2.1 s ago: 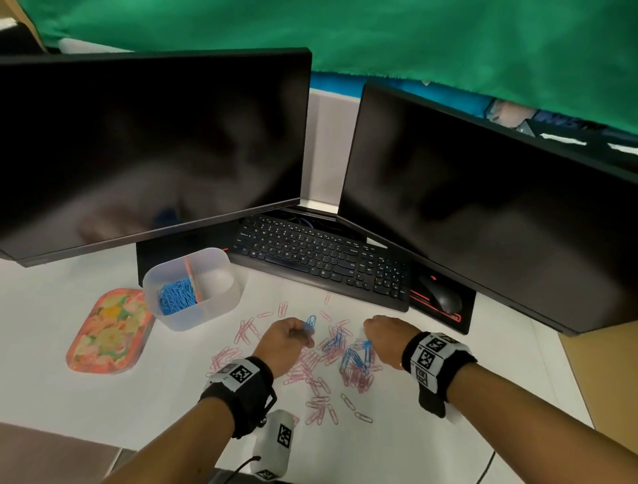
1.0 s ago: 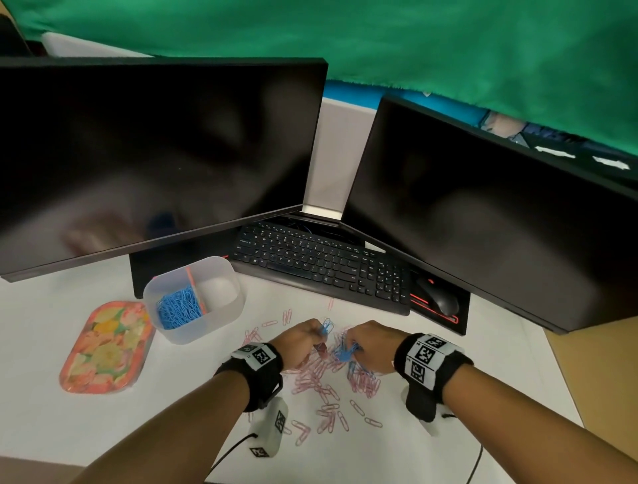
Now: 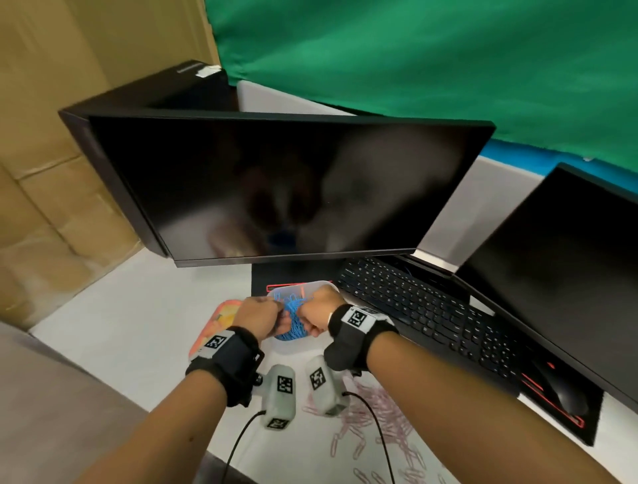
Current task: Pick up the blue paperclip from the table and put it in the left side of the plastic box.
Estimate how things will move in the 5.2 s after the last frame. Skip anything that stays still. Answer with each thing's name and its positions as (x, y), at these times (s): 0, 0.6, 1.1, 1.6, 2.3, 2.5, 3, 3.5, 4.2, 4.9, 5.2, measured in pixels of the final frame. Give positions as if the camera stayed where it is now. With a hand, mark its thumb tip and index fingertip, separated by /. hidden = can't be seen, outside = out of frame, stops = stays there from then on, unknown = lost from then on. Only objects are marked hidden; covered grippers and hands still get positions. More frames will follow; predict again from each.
bunch of blue paperclips: (455, 433) (455, 433) (455, 433) (455, 433) (455, 433) (499, 436) (484, 429) (482, 429) (462, 433) (460, 432) (465, 430)
left hand: (280, 305)/(286, 308) (326, 318)/(337, 320) (415, 388)/(424, 395) (423, 410)/(418, 407) (419, 408)/(433, 401) (412, 395)/(427, 399) (445, 421)/(438, 416) (428, 397)/(443, 395) (427, 366)/(431, 381) (420, 393)/(419, 381) (420, 391)/(418, 384)
right hand: (303, 312)/(302, 321) (389, 330)/(382, 329) (479, 438)/(470, 438) (471, 441)/(457, 425) (479, 427)/(481, 426) (496, 423)/(492, 414) (490, 436)/(490, 430) (494, 431)/(480, 432) (478, 433)/(469, 434) (472, 444)/(465, 432) (481, 442)/(467, 423)

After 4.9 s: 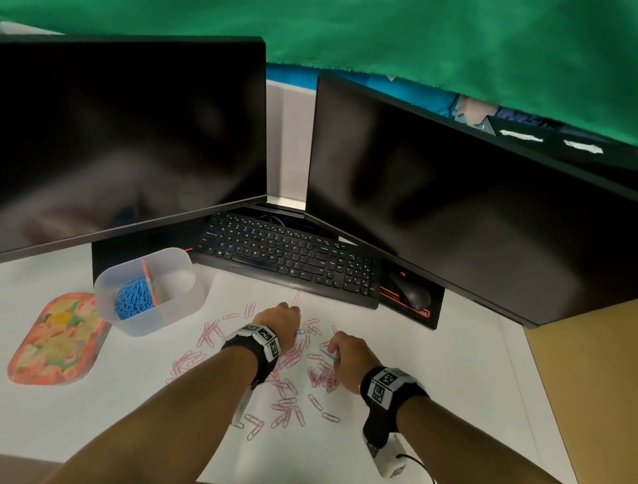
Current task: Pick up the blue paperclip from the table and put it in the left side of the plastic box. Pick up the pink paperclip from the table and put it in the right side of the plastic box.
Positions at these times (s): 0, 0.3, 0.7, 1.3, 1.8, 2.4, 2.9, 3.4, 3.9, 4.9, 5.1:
bunch of blue paperclips: (300, 331) (300, 333) (263, 314) (71, 295) hidden hidden hidden hidden hidden hidden hidden
bunch of blue paperclips: (328, 352) (330, 349) (331, 334) (173, 294) hidden hidden hidden hidden hidden hidden hidden
pile of pink paperclips: (288, 369) (288, 369) (288, 369) (288, 369) (288, 369) (298, 370) (300, 368) (272, 377) (273, 372) stops
left hand: (290, 330)/(291, 320) (290, 328)/(291, 323) (271, 320)/(277, 313) (109, 273)/(126, 274) (109, 263)/(116, 267) (286, 330)/(295, 303) (287, 364)/(300, 333) (270, 340)/(272, 305) (246, 345)/(241, 308) (235, 430)/(214, 382) (258, 417)/(238, 364)
right hand: (337, 359)/(329, 351) (341, 354)/(330, 343) (324, 327)/(327, 334) (140, 279)/(129, 282) (151, 268)/(136, 265) (338, 353)/(359, 330) (314, 347)/(339, 324) (270, 386)/(282, 344) (291, 388)/(317, 358) (255, 440)/(304, 389) (244, 427)/(295, 357)

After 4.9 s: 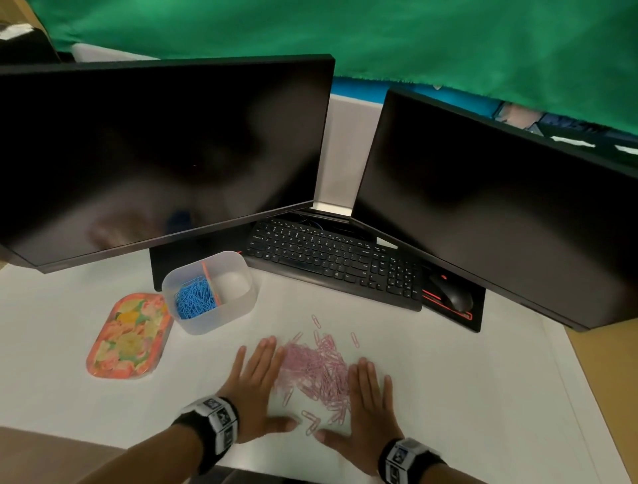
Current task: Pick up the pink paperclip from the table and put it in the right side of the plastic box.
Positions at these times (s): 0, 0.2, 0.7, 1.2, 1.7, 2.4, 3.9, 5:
bunch of pink paperclips: hidden hidden hidden hidden (344, 353) (297, 308) (233, 286) (233, 286)
left hand: (298, 425)/(268, 380) (317, 413)/(289, 363) (312, 369)/(317, 343) (294, 352)/(305, 352) (284, 335)/(295, 341) (227, 268)/(225, 256) (301, 359)/(311, 314) (315, 382)/(314, 355)
right hand: (315, 436)/(353, 389) (305, 423)/(345, 357) (315, 368)/(311, 339) (335, 353)/(328, 352) (342, 357)/(337, 362) (293, 314)/(282, 311) (320, 382)/(303, 346) (323, 383)/(327, 365)

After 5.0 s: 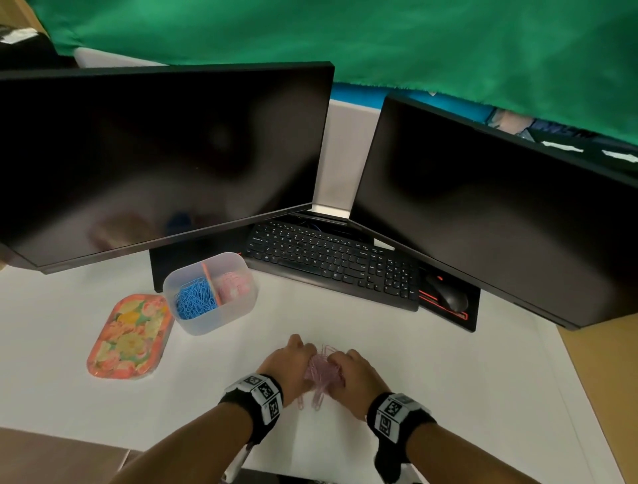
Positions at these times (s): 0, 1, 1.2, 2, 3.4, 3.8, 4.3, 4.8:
clear divided plastic box: (210, 292) (210, 292) (210, 292) (210, 292) (207, 290) (215, 297) (227, 314) (227, 314)
pile of pink paperclips: (321, 371) (318, 380) stops
bunch of pink paperclips: hidden (264, 305) (237, 277) hidden hidden hidden hidden hidden
bunch of pink paperclips: hidden (346, 359) (343, 355) (239, 260) hidden hidden hidden hidden
left hand: (314, 381)/(313, 354) (269, 299)/(267, 307) (235, 272)/(233, 279) (205, 316)/(210, 320) (251, 324)/(259, 292) (238, 302)/(247, 292) (274, 387)/(279, 353) (300, 392)/(300, 365)
right hand: (322, 382)/(325, 364) (335, 362)/(333, 360) (332, 359)/(329, 352) (239, 265)/(235, 267) (357, 395)/(358, 351) (352, 389)/(349, 350) (361, 393)/(365, 354) (313, 409)/(322, 358)

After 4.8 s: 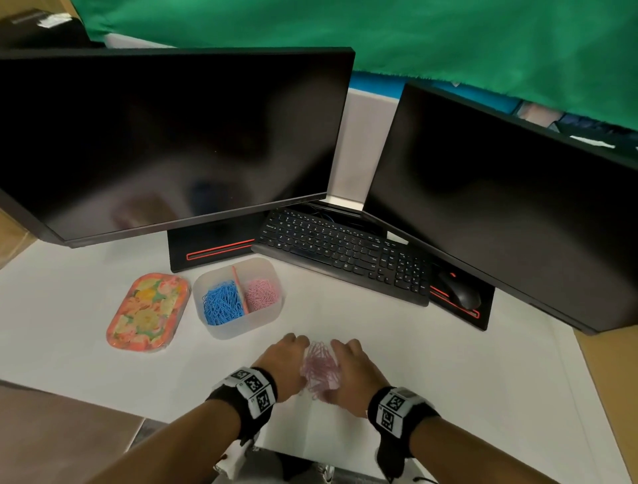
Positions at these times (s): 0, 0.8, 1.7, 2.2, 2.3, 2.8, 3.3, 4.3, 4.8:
pile of pink paperclips: (320, 368) (320, 351) (316, 353) (316, 353) (316, 353) (321, 372) (324, 372) (326, 369) (322, 364)
left hand: (305, 377)/(306, 350) (307, 342)/(309, 342) (251, 261)/(251, 266) (260, 321)/(254, 329) (271, 330)/(272, 335) (301, 370)/(323, 329) (305, 388)/(309, 343) (327, 378)/(314, 354) (311, 361)/(309, 354)
right hand: (318, 393)/(328, 345) (329, 350)/(329, 355) (293, 302)/(292, 302) (278, 271)/(278, 268) (316, 277)/(304, 282) (340, 378)/(313, 345) (361, 387)/(357, 359) (327, 380)/(323, 350) (332, 357)/(332, 359)

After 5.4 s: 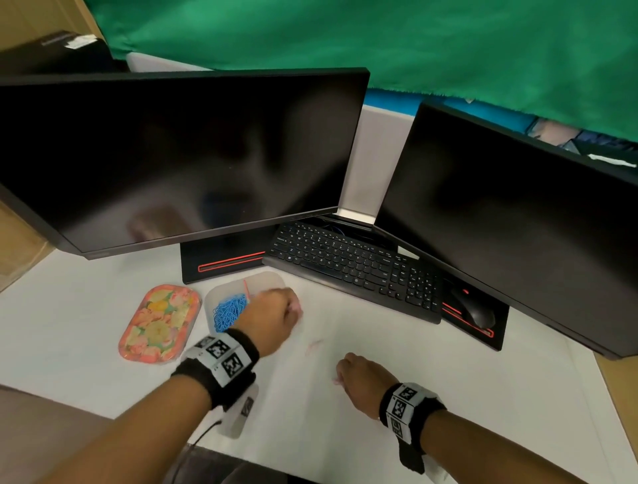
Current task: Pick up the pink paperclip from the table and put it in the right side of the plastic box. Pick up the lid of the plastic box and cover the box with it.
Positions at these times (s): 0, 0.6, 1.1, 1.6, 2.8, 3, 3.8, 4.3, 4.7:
orange floral box lid: (159, 323) (159, 323) (159, 323) (159, 323) (159, 323) (159, 323) (169, 314) (190, 283) (264, 299)
pile of pink paperclips: (296, 307) (269, 307) (269, 307) (269, 307) (269, 307) (269, 307) (269, 307) (269, 307) hidden
left hand: (295, 301)/(298, 311) (271, 286)/(271, 293) (283, 361)/(290, 356) (292, 349)/(300, 340) (295, 359)/(299, 353) (298, 362)/(298, 355) (185, 308)/(160, 287) (194, 324)/(172, 270) (251, 345)/(253, 277)
right hand: (343, 377)/(343, 374) (349, 390)/(337, 376) (279, 294)/(272, 296) (348, 323)/(343, 324) (356, 383)/(343, 374) (355, 387)/(342, 376) (280, 293)/(268, 289) (292, 282)/(292, 281) (285, 270)/(284, 292)

